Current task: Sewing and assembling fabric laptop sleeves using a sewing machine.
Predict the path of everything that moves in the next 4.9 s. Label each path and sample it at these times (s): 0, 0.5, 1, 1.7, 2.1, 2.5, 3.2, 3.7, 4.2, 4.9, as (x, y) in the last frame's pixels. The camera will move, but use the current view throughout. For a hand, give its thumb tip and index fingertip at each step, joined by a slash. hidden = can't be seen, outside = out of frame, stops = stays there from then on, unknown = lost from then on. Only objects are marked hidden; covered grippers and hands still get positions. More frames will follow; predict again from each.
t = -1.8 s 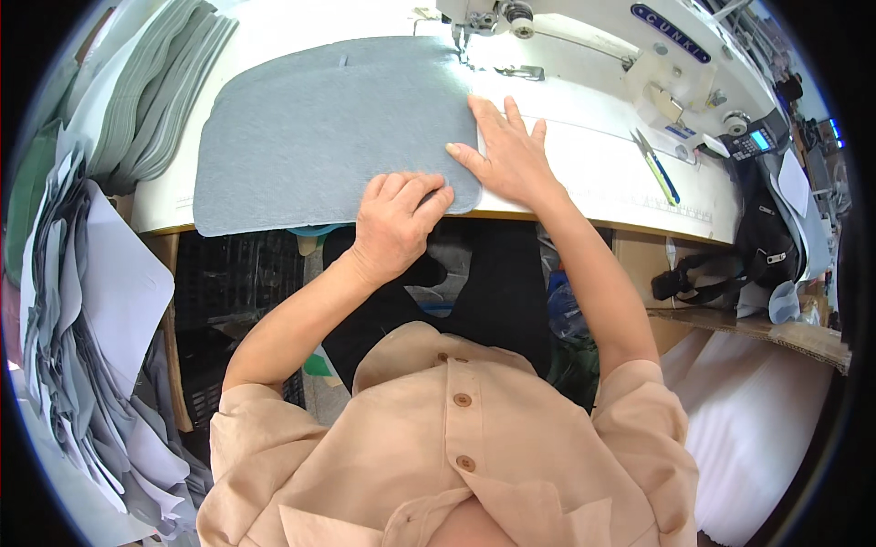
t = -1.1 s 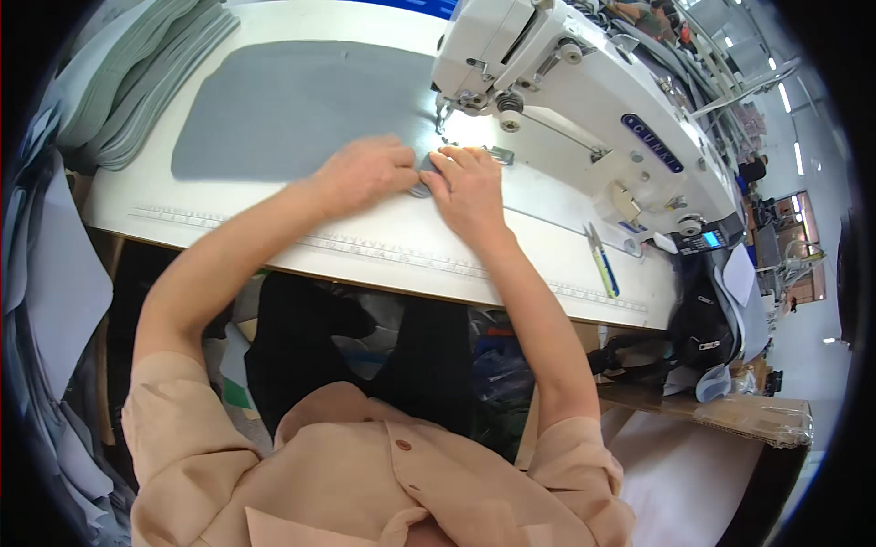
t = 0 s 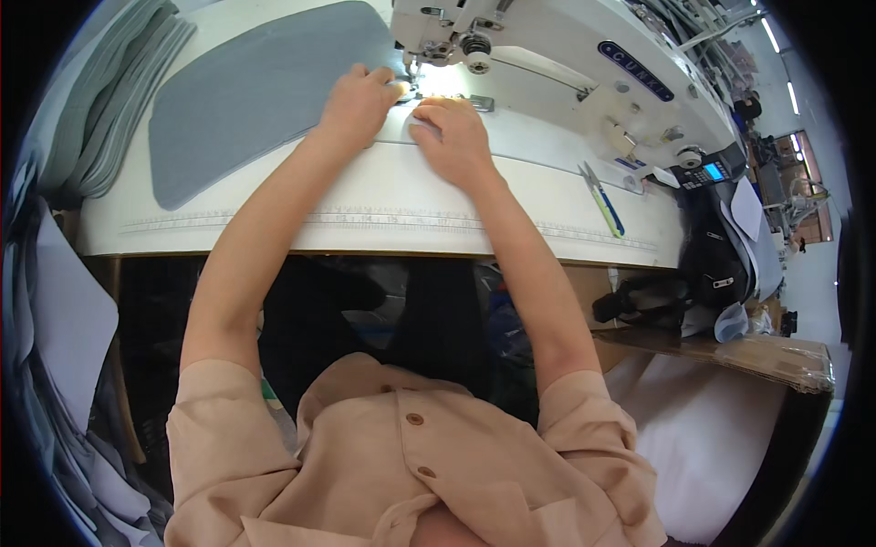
gray fabric laptop sleeve: (267, 98) (258, 156) (297, 217) (328, 227) (327, 237) (328, 232) (328, 235) (340, 249) (339, 240) (339, 248)
left hand: (374, 100)/(400, 88) (390, 106)/(385, 104) (399, 117)/(398, 101) (378, 353)/(410, 281) (356, 331)/(373, 308) (332, 315)/(344, 300) (360, 334)/(382, 320) (370, 343)/(389, 322) (379, 338)/(393, 325) (387, 341)/(403, 326)
right hand: (414, 128)/(417, 119) (418, 126)/(416, 116) (422, 123)/(417, 113) (423, 321)/(427, 289) (410, 326)/(418, 297) (400, 311)/(401, 296) (407, 304)/(410, 281) (412, 317)/(401, 324) (421, 315)/(412, 316) (414, 312)/(406, 316)

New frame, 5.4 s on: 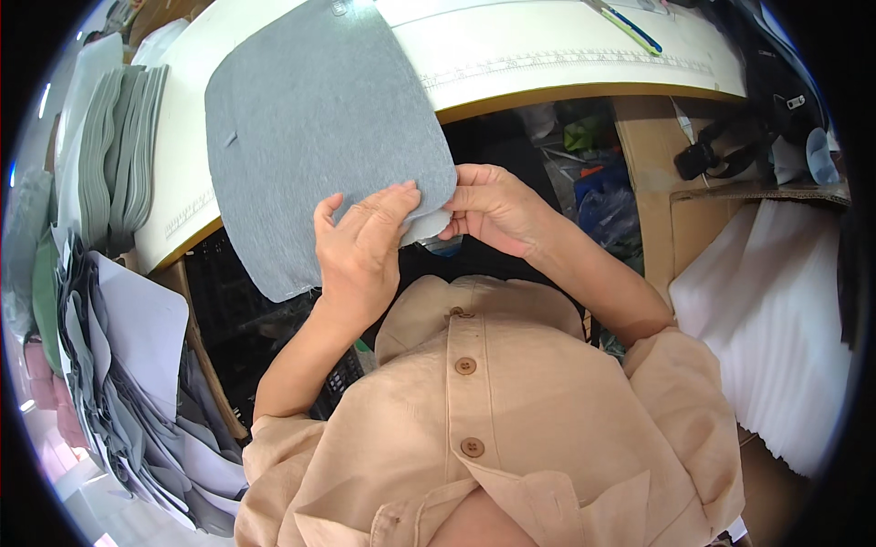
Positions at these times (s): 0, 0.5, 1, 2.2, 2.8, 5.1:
gray fabric laptop sleeve: (327, 145) (327, 143) (318, 135) (274, 86) (240, 30) hidden
left hand: (390, 223)/(411, 198) (419, 233)/(427, 208) (405, 226)/(412, 218) (386, 140)/(386, 134) (334, 46)/(335, 44) (279, 86)/(288, 19)
right hand: (439, 188)/(428, 192) (440, 193)/(429, 195) (417, 120)/(418, 126) (376, 86)/(379, 11) (361, 46)/(364, 16) unknown

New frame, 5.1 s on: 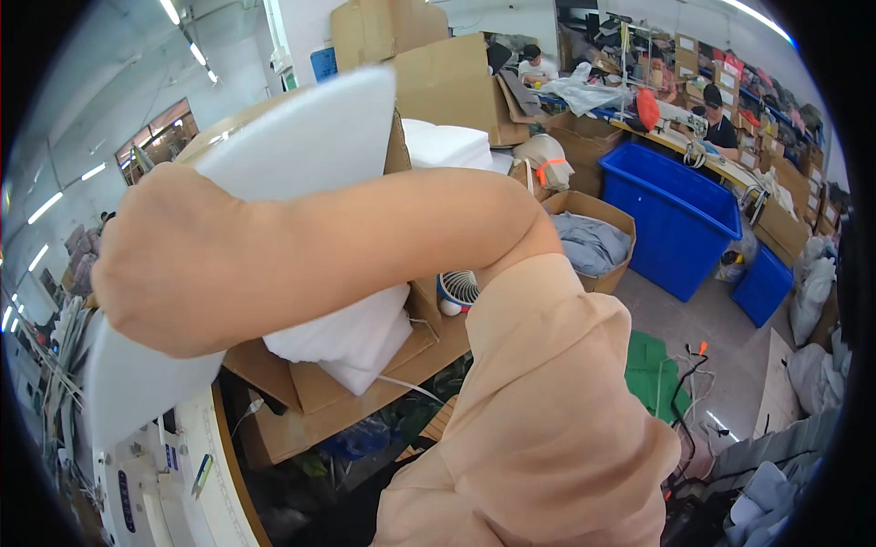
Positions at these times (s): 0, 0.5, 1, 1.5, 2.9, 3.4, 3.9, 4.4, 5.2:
white foam padding sheet: (233, 232) outside outside outside outside outside outside outside outside
right hand: (163, 306)/(168, 287) (145, 503)/(143, 497) outside (254, 534)/(262, 541) outside outside outside outside outside

